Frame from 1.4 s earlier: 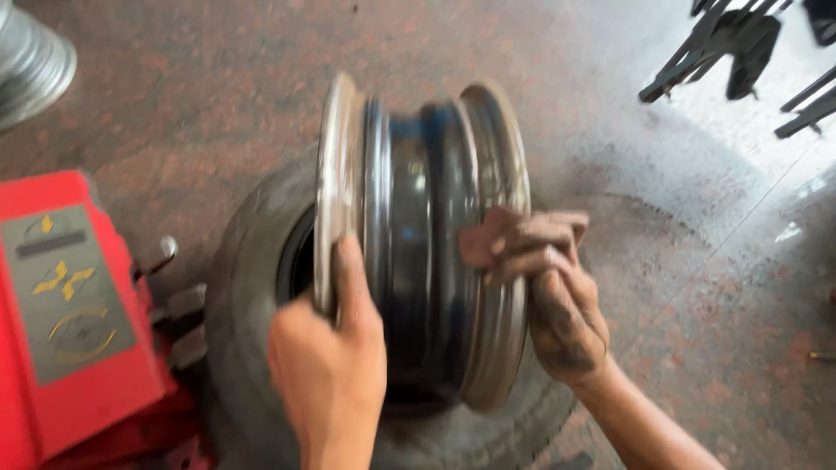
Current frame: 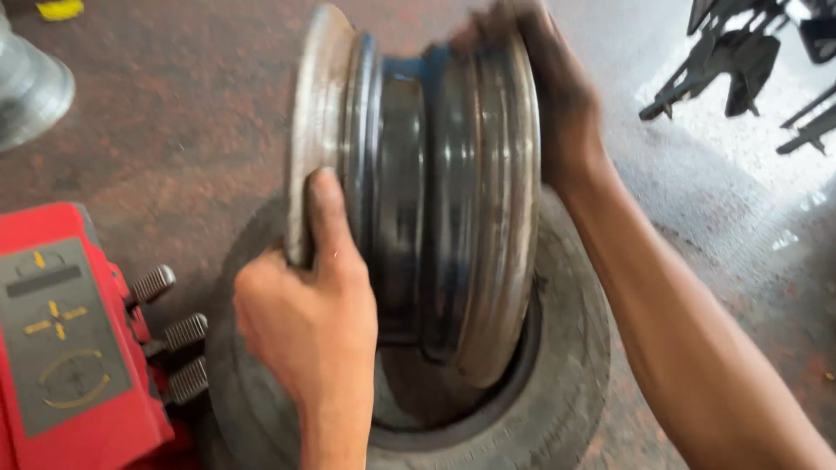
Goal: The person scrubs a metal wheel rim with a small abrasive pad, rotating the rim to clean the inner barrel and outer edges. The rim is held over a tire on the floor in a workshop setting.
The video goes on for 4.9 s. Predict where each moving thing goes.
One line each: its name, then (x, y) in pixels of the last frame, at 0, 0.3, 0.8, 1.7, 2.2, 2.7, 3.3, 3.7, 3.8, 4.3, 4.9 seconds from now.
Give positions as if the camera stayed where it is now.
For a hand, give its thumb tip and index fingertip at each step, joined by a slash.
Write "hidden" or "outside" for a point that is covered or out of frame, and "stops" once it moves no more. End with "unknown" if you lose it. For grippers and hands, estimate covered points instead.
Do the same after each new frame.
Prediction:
black steel wheel rim: (415, 202) (398, 161) (403, 153) (418, 187) (412, 149) (416, 151) (428, 171) (424, 147) (421, 145) (409, 137) (433, 153)
small brown abrasive pad: (470, 39) (466, 82) (468, 19) (567, 220) (471, 60) (481, 33) (638, 378) (607, 238) (562, 207) (531, 113) (657, 374)
left hand: (326, 179)/(329, 251) (320, 79)/(319, 185) (321, 47)/(324, 123) (344, 85)/(353, 125) (346, 83)/(347, 102) (368, 53)/(364, 81) (348, 58)/(353, 80) (365, 56)/(357, 78) (362, 52)/(357, 75) (379, 59)/(370, 80) (368, 87)/(343, 105)
right hand: (526, 55)/(487, 65) (512, 111)/(470, 120) (505, 77)/(481, 81) (556, 250)/(585, 224) (460, 62)/(477, 48) (493, 59)/(498, 28) (633, 383)/(643, 369) (606, 255)/(627, 253) (569, 215)/(598, 225) (525, 71)/(548, 67) (690, 332)/(720, 315)

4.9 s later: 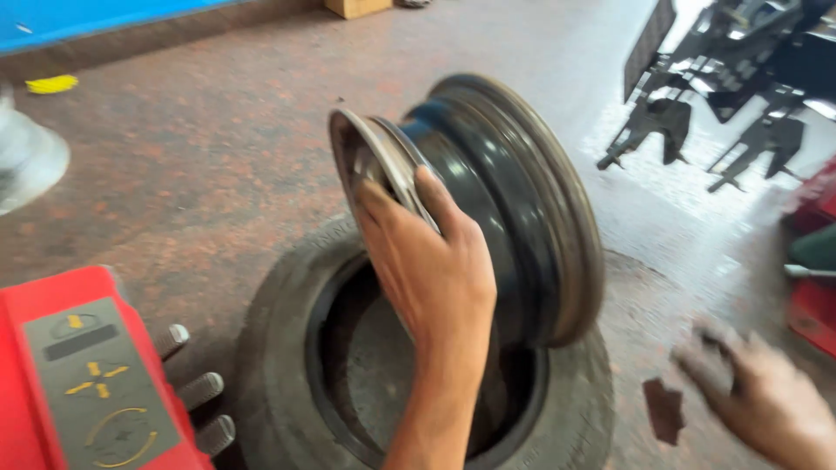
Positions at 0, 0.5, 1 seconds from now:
black steel wheel rim: (470, 219) (447, 201) hidden
left hand: (421, 170)/(390, 182) (354, 166)/(371, 170) (376, 221)/(344, 248)
right hand: (685, 366)/(706, 348) (457, 230)/(438, 174) unknown

